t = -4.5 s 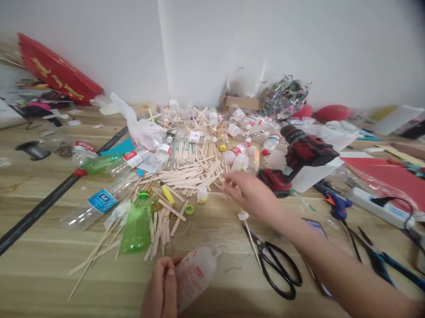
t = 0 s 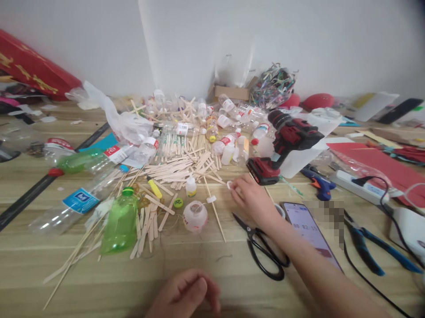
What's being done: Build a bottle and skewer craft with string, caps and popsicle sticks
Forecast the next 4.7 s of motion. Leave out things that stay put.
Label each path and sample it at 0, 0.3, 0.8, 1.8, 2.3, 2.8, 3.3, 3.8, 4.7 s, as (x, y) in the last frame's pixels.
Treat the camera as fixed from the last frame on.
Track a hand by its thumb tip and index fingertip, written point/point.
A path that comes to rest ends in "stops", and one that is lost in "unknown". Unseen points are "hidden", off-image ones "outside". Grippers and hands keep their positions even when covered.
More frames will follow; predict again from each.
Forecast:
white plastic bottle-neck ring: (230, 185) (225, 270) (223, 266) (223, 258) (220, 259) (220, 260) (223, 271) (226, 282) (224, 270)
thin dark string: hidden (205, 243) (207, 241) (213, 252) (193, 240) (198, 238) (202, 239) (204, 247) (235, 273)
left hand: (210, 274)/(218, 301) (203, 249)/(206, 269) (208, 247)/(211, 269) (195, 243)/(194, 263) (194, 242)/(194, 263) (213, 290)/(223, 269) (219, 281)/(231, 279) (221, 284)/(229, 293) (213, 269)/(220, 281)
right hand: (233, 190)/(231, 193) (234, 280)/(232, 290) (230, 277)/(225, 282) (240, 251)/(235, 259) (219, 271)/(214, 270) (220, 272)/(217, 280) (229, 277)/(224, 284) (236, 280)/(221, 283) (244, 266)/(247, 285)

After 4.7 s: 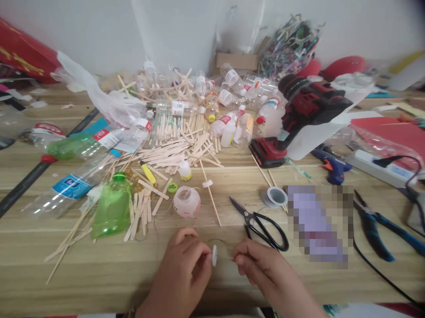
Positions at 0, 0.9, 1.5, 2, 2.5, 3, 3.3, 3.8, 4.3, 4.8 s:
white plastic bottle-neck ring: (214, 255) (215, 268) (215, 278) (210, 272) (213, 278) (210, 276) (209, 270) (209, 245) (210, 238) (215, 248)
thin dark string: (226, 259) (189, 230) (190, 233) (190, 230) (190, 232) (189, 232) (189, 228) stops
left hand: (203, 255)/(210, 266) (217, 251)/(213, 268) (218, 262)/(220, 271) (214, 254)/(215, 267) (211, 261)/(211, 274) (206, 256)/(208, 268) (205, 251)/(207, 262) (209, 239)/(206, 247) (210, 239)/(205, 245) (212, 248)/(210, 256)
right hand: (237, 253)/(239, 271) (222, 276)/(220, 287) (221, 250)/(219, 260) (225, 246)/(222, 258) (229, 230)/(225, 245) (218, 240)/(225, 258) (216, 252)/(217, 264) (218, 253)/(211, 259) (217, 248)/(214, 258) (229, 264)/(228, 274)

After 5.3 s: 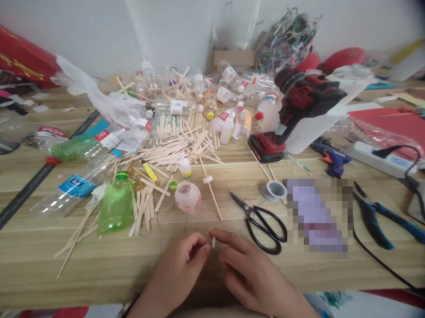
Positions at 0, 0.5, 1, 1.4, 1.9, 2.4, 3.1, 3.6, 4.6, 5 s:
white plastic bottle-neck ring: (213, 242) (211, 239) (226, 245) (227, 250) (221, 240) (215, 240) (215, 236) (205, 238) (186, 241) (190, 246)
left hand: (209, 245)/(207, 260) (212, 242)/(215, 257) (224, 261)/(233, 272) (225, 260)/(228, 274) (216, 244)/(215, 256) (209, 243)/(211, 257) (215, 241)/(217, 256) (221, 239)/(227, 250) (184, 228)/(184, 239) (198, 246)/(201, 257)
right hand: (230, 272)/(224, 280) (220, 267)/(211, 278) (233, 256)/(233, 269) (230, 254)/(232, 270) (234, 259)/(235, 269) (228, 269)/(226, 281) (228, 267)/(217, 266) (226, 241)/(219, 250) (194, 231)/(188, 240) (208, 251)/(198, 265)

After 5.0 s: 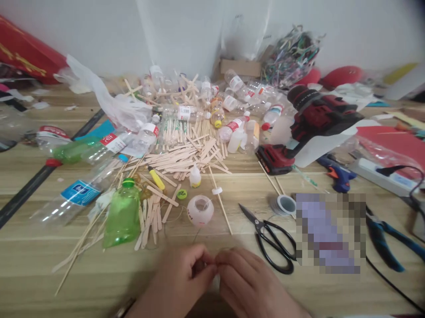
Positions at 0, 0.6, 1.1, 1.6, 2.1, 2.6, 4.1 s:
white plastic bottle-neck ring: (207, 268) (218, 280) (214, 263) (212, 248) (220, 264) (226, 246) (218, 254)
thin dark string: (196, 236) (201, 237) (200, 233) (200, 232) (215, 257) (221, 253) (221, 245)
left hand: (213, 267)/(217, 279) (219, 259)/(211, 268) (215, 248)/(207, 259) (215, 256)/(211, 264) (209, 247)/(204, 262) (214, 250)/(215, 265) (215, 251)/(219, 250)
right hand: (226, 275)/(216, 291) (227, 262)/(220, 274) (222, 259)/(218, 259) (224, 257)/(218, 265) (237, 265)/(244, 281) (236, 237)/(235, 257) (228, 239)/(224, 249)

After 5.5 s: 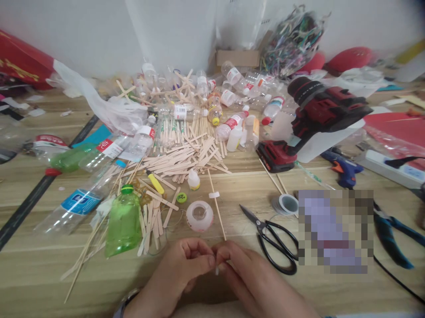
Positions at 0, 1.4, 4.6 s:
right hand: (225, 266)/(222, 276) (215, 247)/(222, 258) (233, 252)/(228, 264)

